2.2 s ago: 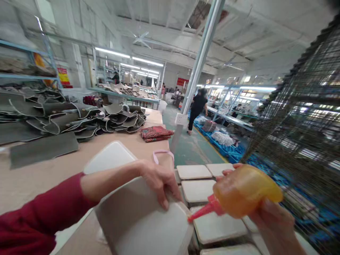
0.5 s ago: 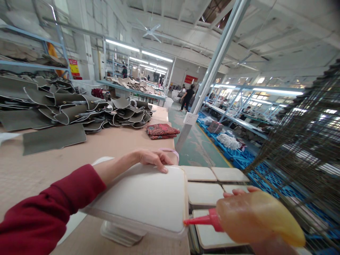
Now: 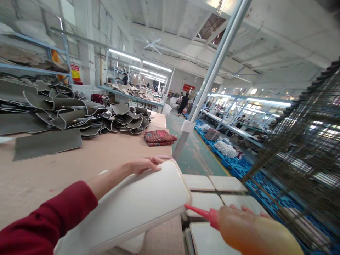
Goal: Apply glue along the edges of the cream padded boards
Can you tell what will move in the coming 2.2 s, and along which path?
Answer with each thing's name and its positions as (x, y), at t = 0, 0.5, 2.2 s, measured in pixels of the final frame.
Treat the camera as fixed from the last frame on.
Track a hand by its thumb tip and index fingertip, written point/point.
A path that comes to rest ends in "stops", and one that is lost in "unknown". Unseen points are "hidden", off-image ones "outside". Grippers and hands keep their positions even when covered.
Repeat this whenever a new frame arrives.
amber glue bottle with red nozzle: hidden (245, 219) (250, 247)
cream padded board: (130, 209) (140, 206) (156, 220)
left hand: (161, 171)/(167, 171) (164, 167)/(167, 165) (169, 162)/(168, 161)

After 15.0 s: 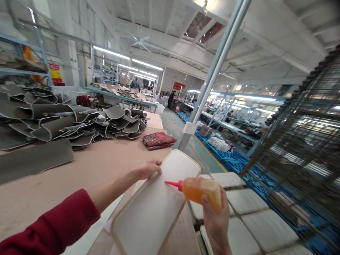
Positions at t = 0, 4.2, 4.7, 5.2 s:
amber glue bottle with red nozzle: (201, 191) hidden hidden (188, 185)
cream padded board: hidden (147, 210) (149, 207) (169, 198)
left hand: (160, 176)/(171, 172) (150, 185)/(148, 178) (151, 185)/(149, 175) (166, 184)/(168, 181)

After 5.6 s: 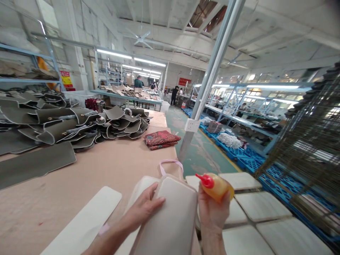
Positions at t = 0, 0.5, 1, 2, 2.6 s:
amber glue bottle with red nozzle: (217, 188) (270, 215) outside outside outside
cream padded board: (169, 221) (132, 250) outside outside outside
left hand: (167, 197)/(169, 187) (171, 237)/(175, 232) outside outside (172, 241)/(186, 232)
right hand: (231, 191)/(225, 181) (302, 224)/(265, 193) outside/(277, 206) outside/(301, 230) outside/(279, 225)

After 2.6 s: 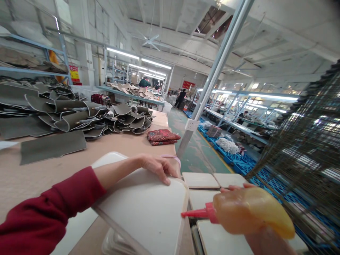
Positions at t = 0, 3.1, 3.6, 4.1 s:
amber glue bottle with red nozzle: (250, 212) (229, 203) (231, 206) (232, 211)
cream padded board: (143, 211) (140, 202) (148, 200) (153, 197)
left hand: (172, 188)/(180, 190) (163, 159)/(166, 159) (166, 157)/(167, 157) (167, 154)/(167, 154)
right hand: (253, 218)/(246, 192) (239, 211)/(232, 188) (247, 223)/(237, 192) (235, 200)/(224, 191)

